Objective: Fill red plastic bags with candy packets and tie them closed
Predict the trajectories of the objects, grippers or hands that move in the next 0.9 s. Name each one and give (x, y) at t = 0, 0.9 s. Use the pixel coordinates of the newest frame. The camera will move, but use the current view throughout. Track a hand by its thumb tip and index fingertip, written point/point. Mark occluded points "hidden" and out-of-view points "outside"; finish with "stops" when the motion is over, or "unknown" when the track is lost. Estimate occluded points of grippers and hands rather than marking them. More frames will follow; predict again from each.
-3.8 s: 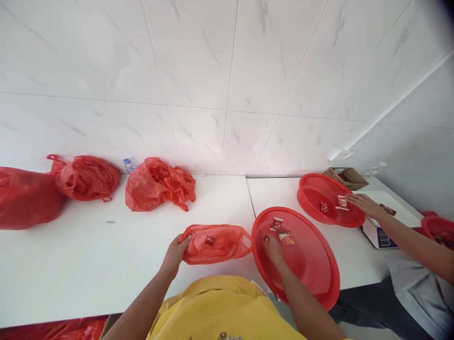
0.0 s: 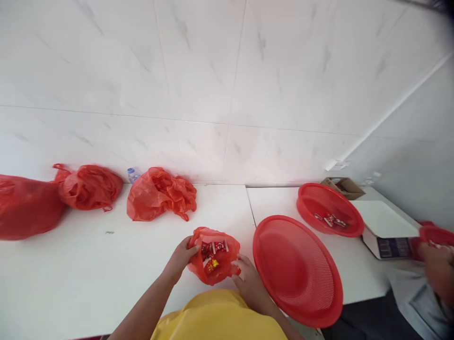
left hand: (203, 244)/(202, 241) (190, 243)/(185, 235)
right hand: (237, 277)/(230, 265) (237, 264)/(233, 252)

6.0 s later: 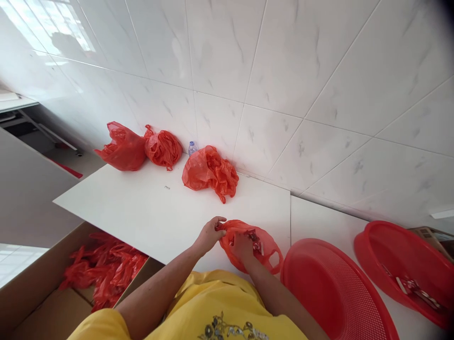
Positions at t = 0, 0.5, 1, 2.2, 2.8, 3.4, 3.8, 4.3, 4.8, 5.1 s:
red plastic bag: (248, 246) (249, 247) (248, 232) (246, 227) (248, 227) (249, 226) (247, 229) stops
left hand: (225, 233)/(226, 222) (225, 232)/(226, 220) (229, 214)/(228, 203) (223, 220)/(221, 219) (225, 220)/(220, 223) (224, 213)/(220, 216) (226, 219)/(223, 223) stops

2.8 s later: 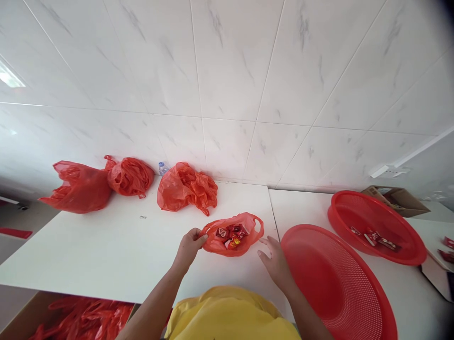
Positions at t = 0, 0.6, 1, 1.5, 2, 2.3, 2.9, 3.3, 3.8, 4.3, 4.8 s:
red plastic bag: (231, 234) (231, 234) (231, 237) (231, 238) (231, 238) (231, 240) (232, 243) (233, 243) (233, 243) (234, 252) (232, 254)
left hand: (208, 234)/(204, 239) (205, 228)/(201, 232) (208, 234)/(206, 239) (208, 234)/(209, 239) (209, 233)/(207, 238) (210, 235)/(208, 239) (211, 237)/(209, 241) (211, 237)/(209, 241) (210, 232)/(208, 236) (210, 230)/(209, 232) (208, 240)/(202, 243)
right hand: (261, 251)/(259, 240) (262, 234)/(260, 221) (263, 250)/(259, 242) (261, 245)/(256, 234) (261, 246)/(257, 235) (260, 247)/(256, 242) (259, 255)/(253, 245) (261, 250)/(255, 240) (266, 245)/(263, 240) (270, 240)/(267, 237) (265, 250)/(264, 244)

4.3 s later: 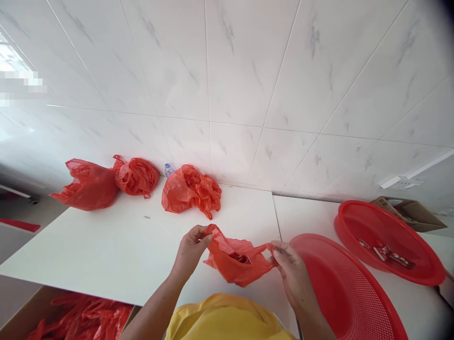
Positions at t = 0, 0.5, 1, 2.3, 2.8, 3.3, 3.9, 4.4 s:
red plastic bag: (238, 259) (235, 261) (228, 263) (235, 271) (232, 267) (230, 264) (232, 271) (232, 274)
left hand: (214, 235)/(212, 236) (212, 245)/(206, 248) (203, 248)/(196, 252) (206, 264)/(204, 259) unknown
right hand: (274, 249)/(272, 245) (269, 258)/(268, 252) (258, 272)/(253, 252) (260, 249)/(278, 237) unknown

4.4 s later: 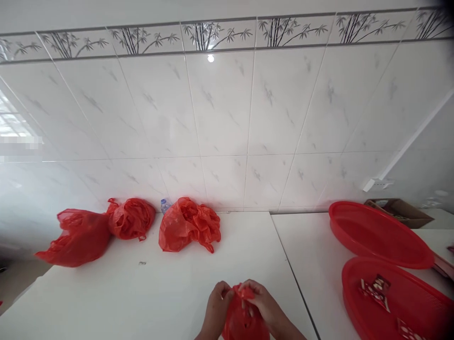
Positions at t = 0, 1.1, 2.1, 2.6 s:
left hand: (233, 292)/(231, 295) (223, 317)/(223, 312) (243, 319)/(241, 324) (235, 324)/(240, 294)
right hand: (244, 290)/(244, 298) (264, 296)/(260, 292) (247, 318)/(250, 318) (257, 300)/(249, 296)

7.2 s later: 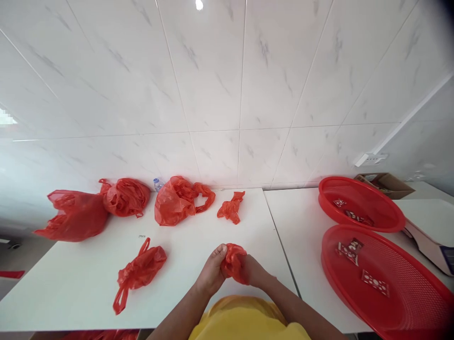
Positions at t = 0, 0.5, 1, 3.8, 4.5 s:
red plastic bag: (235, 263) (242, 261) (239, 265) (239, 254) (234, 258)
bunch of red and white candy packets: (350, 250) (350, 250) (350, 250) hidden (253, 263)
left hand: (228, 246)/(228, 257) (230, 260)/(227, 252) (219, 240)/(223, 244) (223, 243)/(222, 240) (226, 248)/(226, 244)
right hand: (233, 267)/(233, 270) (244, 267)/(237, 263) (239, 282)/(232, 266) unknown

